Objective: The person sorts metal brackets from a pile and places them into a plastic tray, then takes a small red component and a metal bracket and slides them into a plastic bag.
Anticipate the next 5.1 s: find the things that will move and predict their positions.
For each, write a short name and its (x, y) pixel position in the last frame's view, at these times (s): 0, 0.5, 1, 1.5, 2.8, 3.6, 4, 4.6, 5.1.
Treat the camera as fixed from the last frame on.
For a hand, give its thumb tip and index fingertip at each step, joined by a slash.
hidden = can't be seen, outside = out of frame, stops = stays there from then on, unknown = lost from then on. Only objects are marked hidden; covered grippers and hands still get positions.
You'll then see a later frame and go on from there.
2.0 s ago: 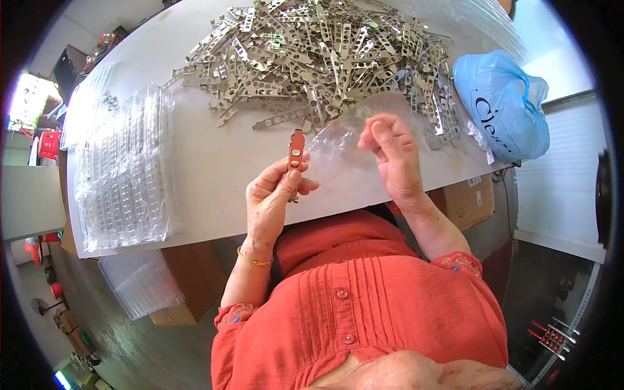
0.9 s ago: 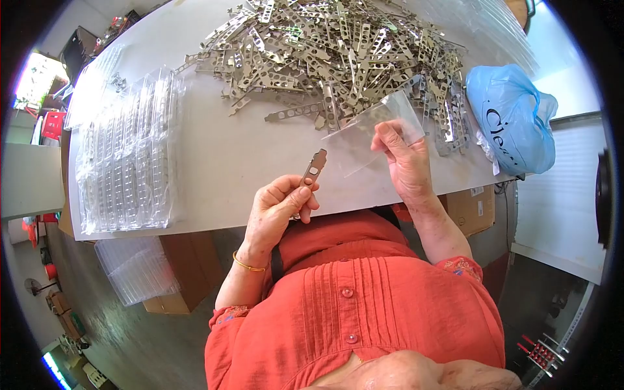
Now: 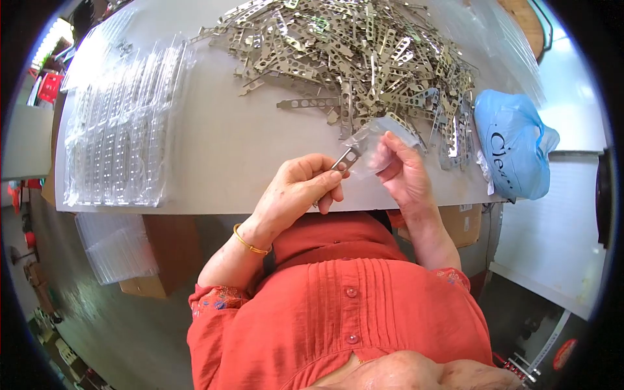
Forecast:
perforated metal bracket: (337, 171) (345, 160) (352, 177) (357, 177) (344, 170) (337, 164) (350, 166) (366, 158) (364, 160)
small clear plastic bag: (378, 146) (369, 144) (363, 171) (366, 170) (343, 172) (339, 164) (349, 169) (360, 159) (359, 159)
left hand: (340, 173)/(345, 171) (339, 177)/(334, 148) (338, 197)/(347, 168) (347, 177)/(342, 176) (335, 176)/(336, 177) (331, 176)/(331, 174) (337, 178)/(336, 177) (345, 174)/(346, 163) (320, 163)/(318, 162)
right hand: (391, 137)/(388, 140) (359, 159)/(353, 153) (342, 191)/(343, 188) (347, 196)/(347, 188) (331, 204)/(325, 187) (345, 181)/(343, 163) (358, 172)/(355, 156) (387, 149)/(383, 152) (389, 155)/(386, 156)

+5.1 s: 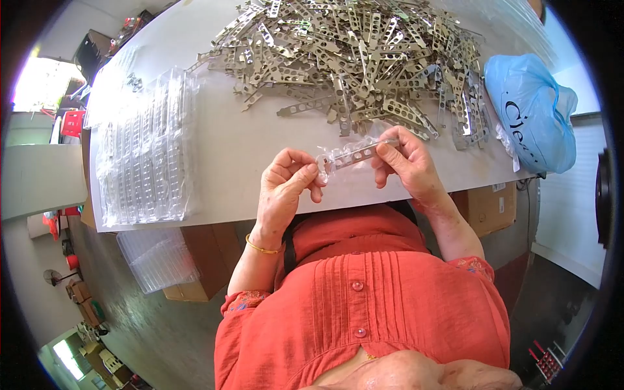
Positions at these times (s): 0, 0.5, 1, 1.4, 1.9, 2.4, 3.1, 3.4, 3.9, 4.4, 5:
perforated metal bracket: (358, 155) (357, 149) (354, 150) (356, 148) (347, 163) (337, 165) (337, 160) (339, 164) (342, 161) (339, 163) (341, 169)
small clear plastic bag: (353, 155) (350, 151) (350, 151) (348, 149) (347, 162) (337, 166) (338, 163) (340, 168) (343, 163) (338, 164) (341, 170)
left hand: (314, 165)/(313, 164) (302, 161)/(301, 157) (307, 160)/(310, 158) (307, 157)/(311, 158) (319, 166)/(312, 150) (329, 177)/(329, 170) (328, 172)/(331, 164) (327, 176)/(329, 168) (315, 179)/(306, 160) (309, 169)/(307, 167) (317, 181)/(311, 172)
right hand: (383, 146)/(382, 147) (381, 146)/(381, 147) (377, 149)/(379, 147) (382, 145)/(382, 147) (367, 160)/(369, 157) (366, 159)/(352, 143) (357, 164)/(344, 153) (358, 163)/(355, 152) (365, 146)/(366, 144) (365, 151)/(366, 148) (370, 152)/(369, 151)

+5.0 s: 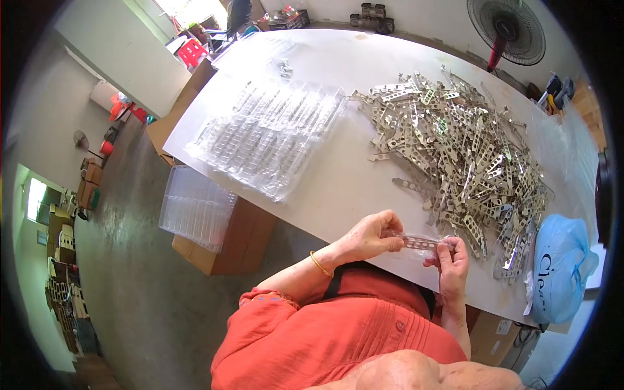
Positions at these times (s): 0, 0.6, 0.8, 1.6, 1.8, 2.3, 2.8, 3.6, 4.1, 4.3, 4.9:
perforated metal bracket: (421, 244) (405, 246) (400, 246) (396, 245) (364, 198) (198, 118) (222, 123) (216, 126) hidden hidden hidden
small clear plastic bag: (420, 245) (405, 246) (400, 246) (396, 245) (364, 198) (198, 118) (222, 123) (216, 126) hidden hidden hidden
left hand: (404, 242)/(401, 234) (390, 235)/(387, 233) (382, 235)/(379, 232) (382, 246)/(386, 242) (342, 201)/(347, 199) (197, 125)/(195, 125) (218, 131)/(215, 133) (215, 136)/(214, 135) (224, 120)/(221, 120) (254, 88)/(254, 91) (340, 80)/(337, 80)
right hand: (444, 243)/(443, 242) (422, 251)/(421, 253) (415, 253)/(414, 255) (403, 251)/(407, 239) (413, 240)/(423, 219) (413, 245)/(414, 239) (412, 243)/(411, 238) (412, 241)/(411, 237) (413, 241)/(411, 237) (412, 243)/(411, 238) (449, 247)/(451, 241)

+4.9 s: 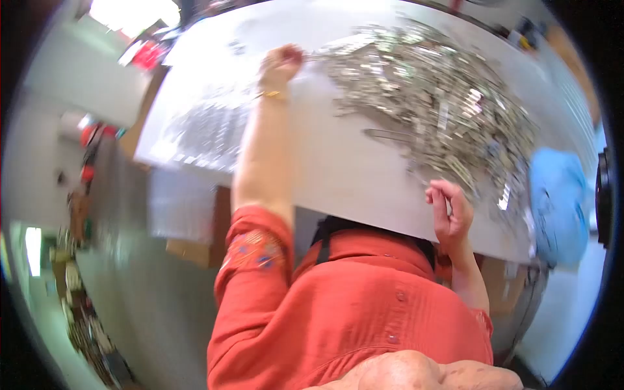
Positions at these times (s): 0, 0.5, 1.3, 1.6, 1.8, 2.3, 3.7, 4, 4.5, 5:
left hand: (289, 43)/(285, 45) (326, 62)/(334, 61) (493, 297)/(505, 284) (506, 325)/(506, 317) (473, 365)/(480, 360) (460, 346)/(460, 344) unknown
right hand: (435, 192)/(436, 185) (575, 239)/(573, 233) (597, 186)/(597, 179) (593, 168)/(591, 164) (592, 166)/(590, 164) unknown

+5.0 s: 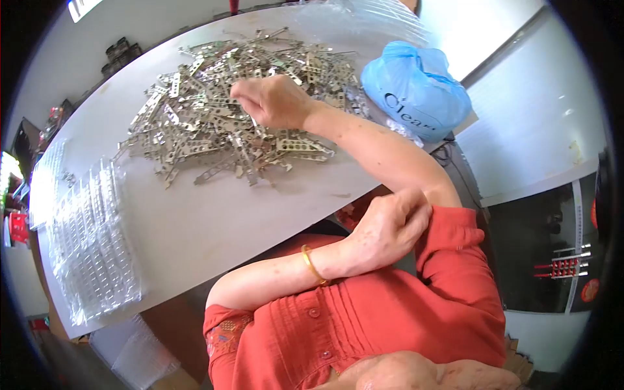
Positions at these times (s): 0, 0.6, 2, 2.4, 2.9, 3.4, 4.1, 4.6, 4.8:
perforated metal bracket: hidden hidden hidden hidden hidden hidden (230, 103) (239, 214) (238, 225)
left hand: (427, 211)/(421, 216) (290, 218)/(288, 219) (259, 215)/(245, 228) (257, 215)/(244, 231) (261, 217)/(247, 233) (261, 217)/(247, 233) (256, 216)/(243, 234) (231, 209)/(235, 205) (231, 218)/(231, 219)
right hand: (246, 99)/(244, 97) (330, 208)/(331, 205) (325, 229)/(334, 217) (318, 229)/(331, 214) (252, 101)/(256, 99) (232, 103)/(229, 99) (236, 108)/(240, 105) (250, 219)/(253, 216) (251, 230)/(254, 227)

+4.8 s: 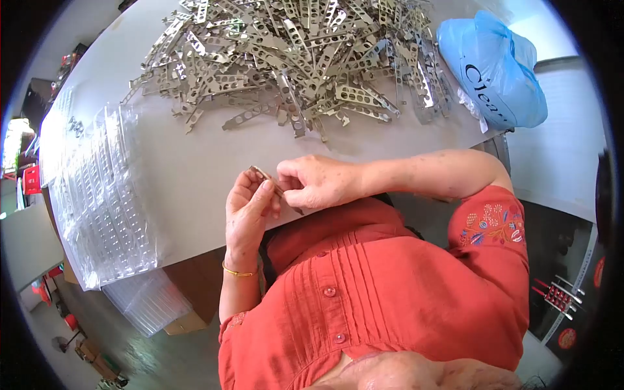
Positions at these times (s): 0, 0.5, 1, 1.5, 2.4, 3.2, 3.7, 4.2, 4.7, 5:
perforated metal bracket: (277, 189) (273, 188) (273, 187) (285, 180) (286, 164) (291, 162) (289, 165) (302, 168) (305, 186) (284, 178)
left hand: (269, 180)/(268, 180) (270, 187)/(271, 184) (267, 185)/(269, 183) (260, 176)/(263, 168) (262, 170)/(265, 163) (267, 176)/(269, 166) (258, 175)/(272, 179) (274, 187)/(285, 185) (314, 199)/(315, 197) (295, 175)/(293, 183)
right hand: (292, 199)/(295, 192) (287, 202)/(288, 193) (296, 203)/(293, 195) (311, 189)/(312, 186) (321, 169)/(314, 153) (324, 163)/(320, 137) (322, 146)/(322, 145) (331, 140)/(329, 143) (319, 179)/(314, 171) (364, 111)/(363, 101)

